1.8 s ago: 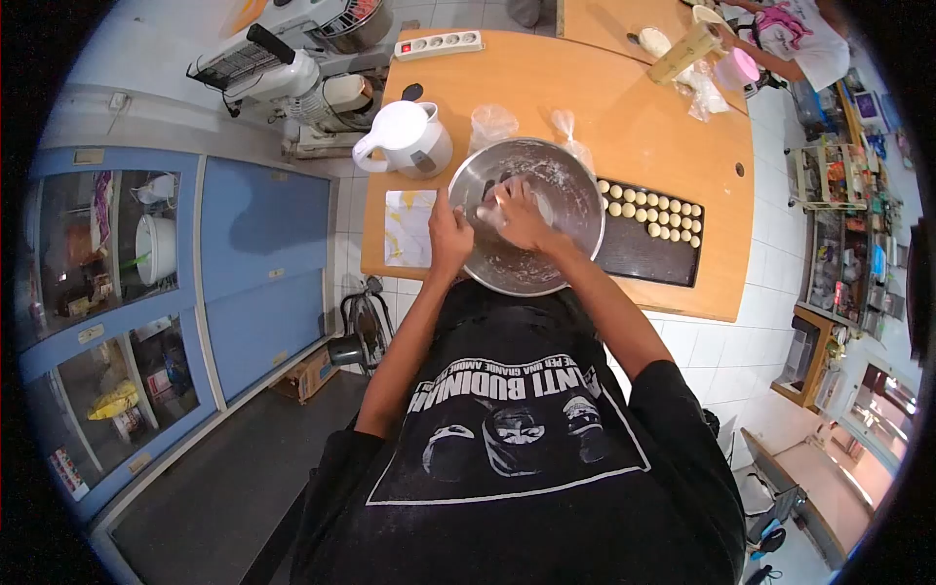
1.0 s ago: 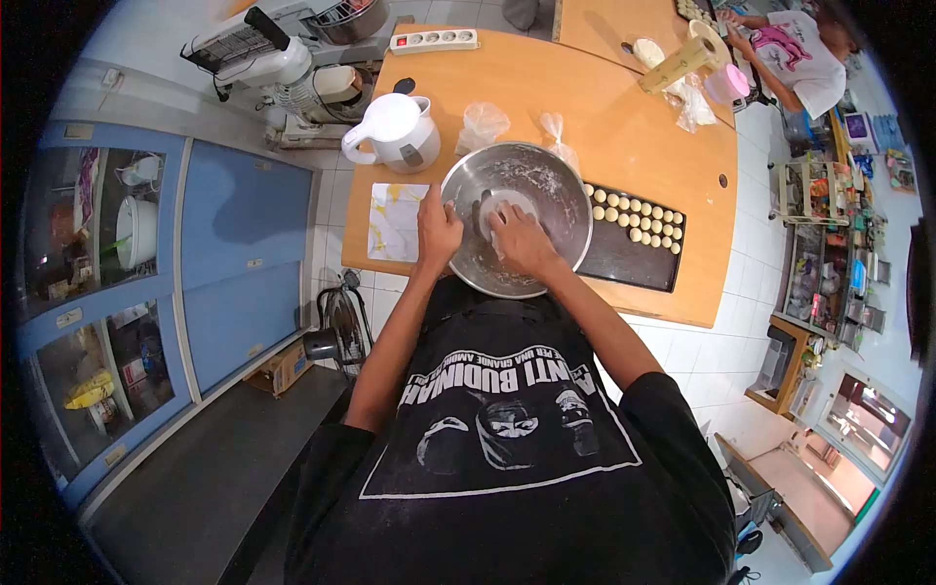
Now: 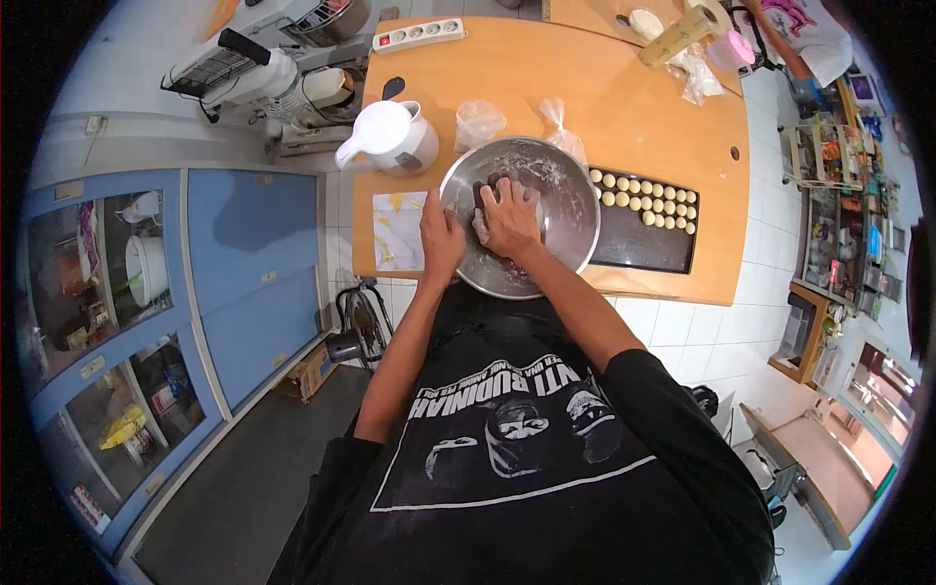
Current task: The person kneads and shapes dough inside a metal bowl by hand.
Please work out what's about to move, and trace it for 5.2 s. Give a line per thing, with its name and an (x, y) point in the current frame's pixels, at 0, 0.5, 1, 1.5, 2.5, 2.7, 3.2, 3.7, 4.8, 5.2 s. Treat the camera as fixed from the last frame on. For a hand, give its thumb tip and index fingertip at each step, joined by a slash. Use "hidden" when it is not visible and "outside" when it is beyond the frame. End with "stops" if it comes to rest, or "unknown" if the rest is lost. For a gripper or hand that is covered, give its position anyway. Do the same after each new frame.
pale dough lump: (503, 219) (504, 233) (538, 230) (513, 221) (518, 207) (518, 208) (539, 237) (517, 224) (510, 227) (518, 234)
right hand: (477, 216)/(486, 195) (483, 213)/(484, 203) (522, 242)/(523, 215) (496, 221)/(499, 202) (495, 198)/(503, 191) (496, 195)/(502, 190) (524, 234)/(528, 217) (510, 236)/(501, 204) (486, 224)/(494, 206) (505, 190)/(511, 185)

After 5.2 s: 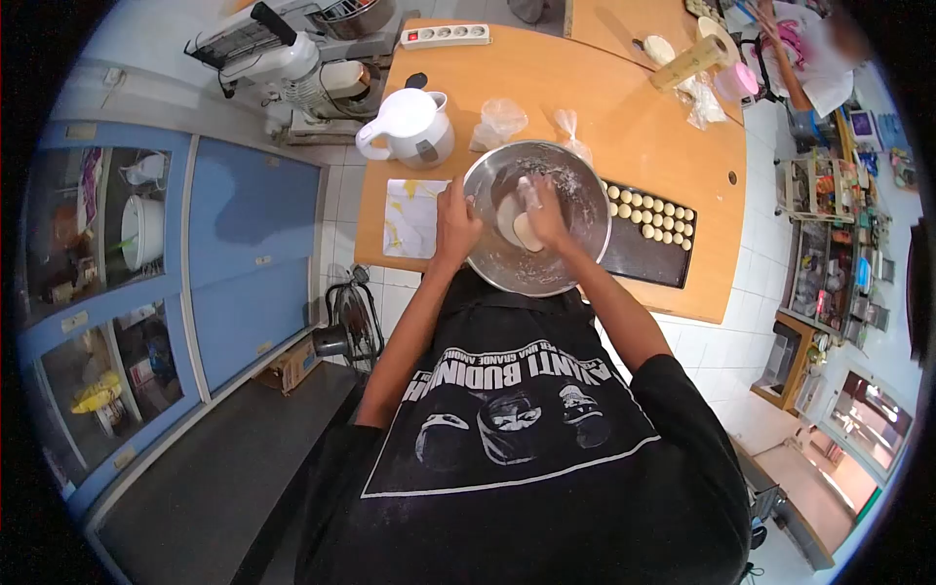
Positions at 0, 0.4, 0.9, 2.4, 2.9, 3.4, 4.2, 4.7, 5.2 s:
pale dough lump: (529, 230) (542, 240) (542, 214) (527, 214) (532, 220) (531, 229) stops
right hand: (521, 185)/(526, 183) (542, 248)/(528, 220) (522, 223)/(527, 199) (503, 212)/(513, 191) (529, 229)/(524, 206) (519, 236)/(516, 218) (504, 236)/(504, 208) (497, 235)/(498, 210) (505, 225)/(510, 202)

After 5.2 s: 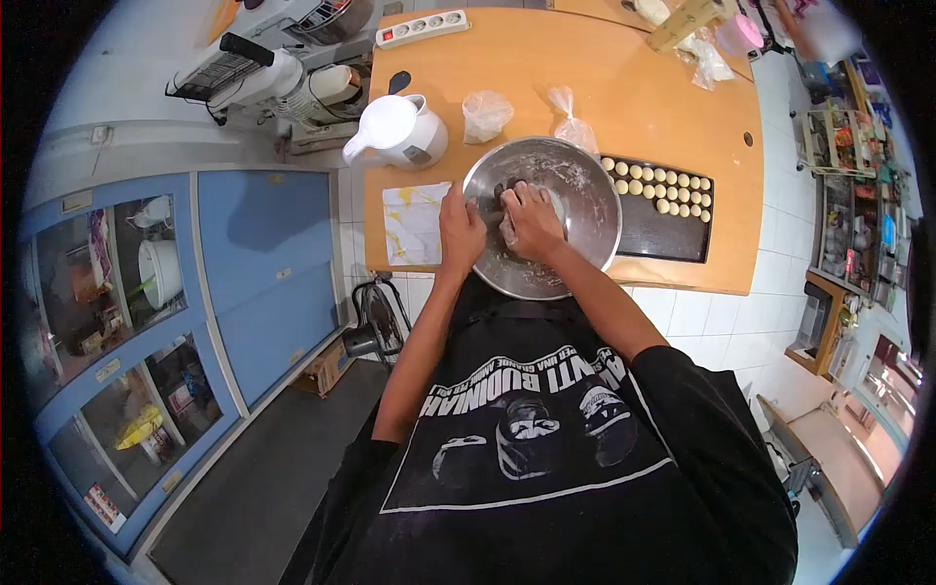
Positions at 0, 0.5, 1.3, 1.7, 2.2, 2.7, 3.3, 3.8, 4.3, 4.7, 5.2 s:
pale dough lump: (526, 221) (518, 234) (548, 218) (549, 218) (530, 217) (532, 212) (545, 237) (534, 226) (542, 228) (538, 240) (544, 225)
right hand: (506, 222)/(507, 198) (521, 230)/(516, 209) (541, 230)/(538, 195) (538, 227)/(535, 200) (514, 224)/(509, 203) (506, 209)/(514, 190) (540, 245)/(535, 228) (521, 241)/(507, 210) (524, 241)/(512, 210) (527, 251)/(523, 216) (536, 231)/(535, 201)

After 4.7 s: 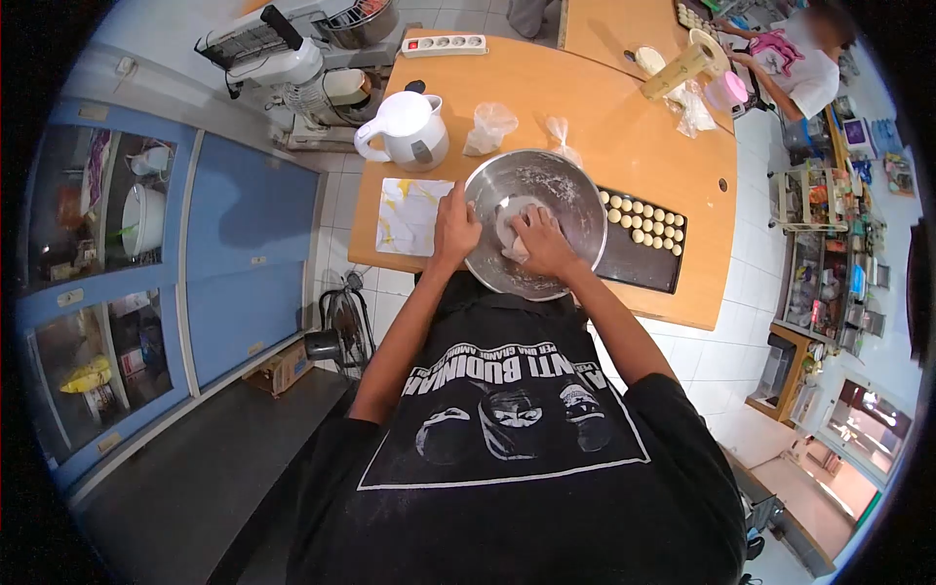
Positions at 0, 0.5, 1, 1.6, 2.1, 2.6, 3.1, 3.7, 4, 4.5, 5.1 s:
pale dough lump: (524, 244) (531, 230) (526, 226) (518, 226) (518, 227) (527, 238) (533, 220) stops
right hand: (512, 253)/(513, 220) (523, 234)/(526, 207) (513, 232)/(505, 212) (490, 221)/(499, 205) (500, 215)/(505, 200) (516, 245)/(517, 224) (520, 226)/(521, 202) (511, 220)/(516, 197) (504, 214)/(508, 196) (499, 212)/(508, 194) (507, 197)/(519, 187)

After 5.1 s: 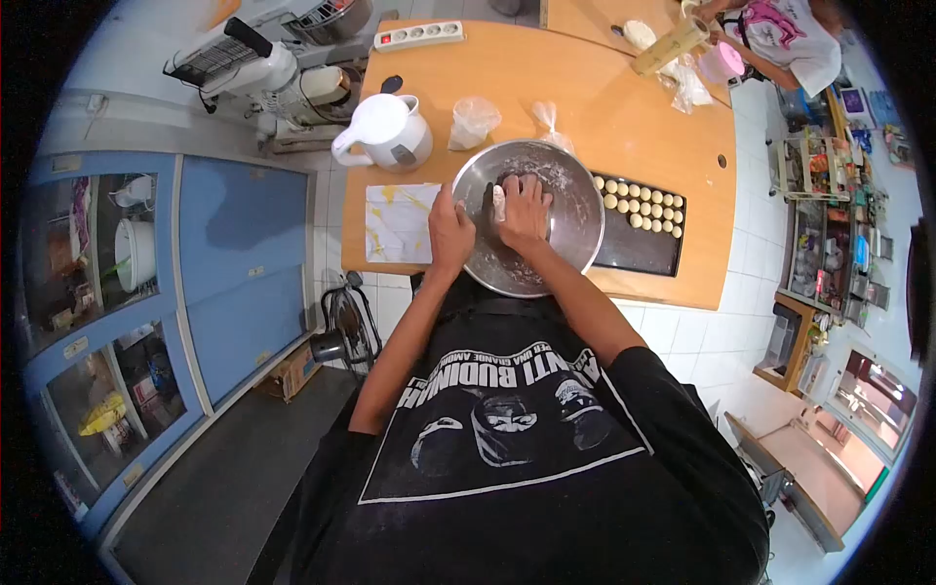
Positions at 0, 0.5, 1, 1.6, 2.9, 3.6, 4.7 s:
pale dough lump: (519, 214) (527, 236) (529, 222) (515, 219) (514, 217) (531, 226) (519, 217)
right hand: (495, 196)/(507, 184) (523, 241)/(519, 213) (516, 232)/(513, 205) (496, 220)/(496, 199) (491, 209)/(501, 191) (525, 235)/(526, 208) (503, 219)/(500, 195)

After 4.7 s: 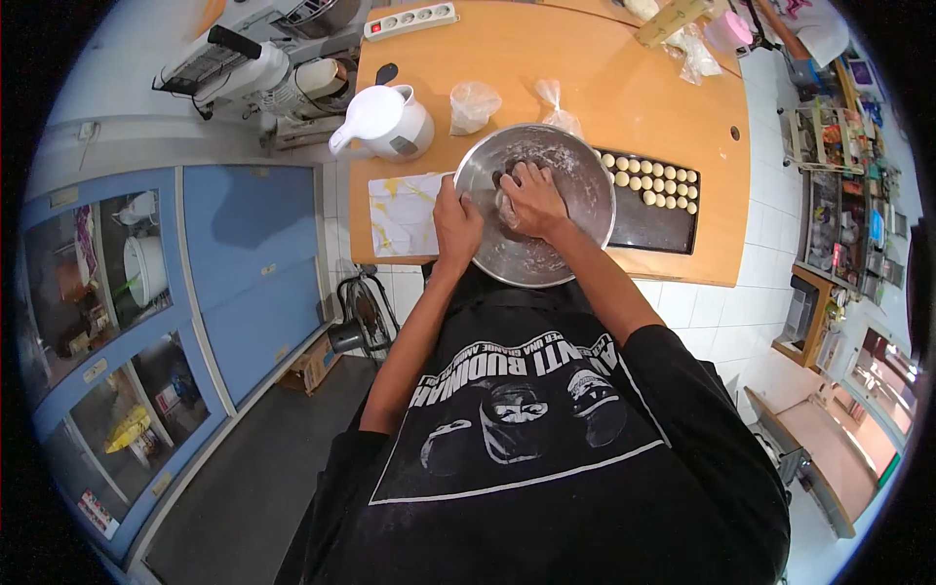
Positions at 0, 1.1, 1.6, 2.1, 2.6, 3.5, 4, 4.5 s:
right hand: (510, 205)/(505, 181) (519, 228)/(517, 191) (510, 209)/(513, 182) (495, 201)/(504, 188) (490, 203)/(502, 181) (520, 228)/(515, 197) (506, 231)/(500, 203) (492, 225)/(496, 199)

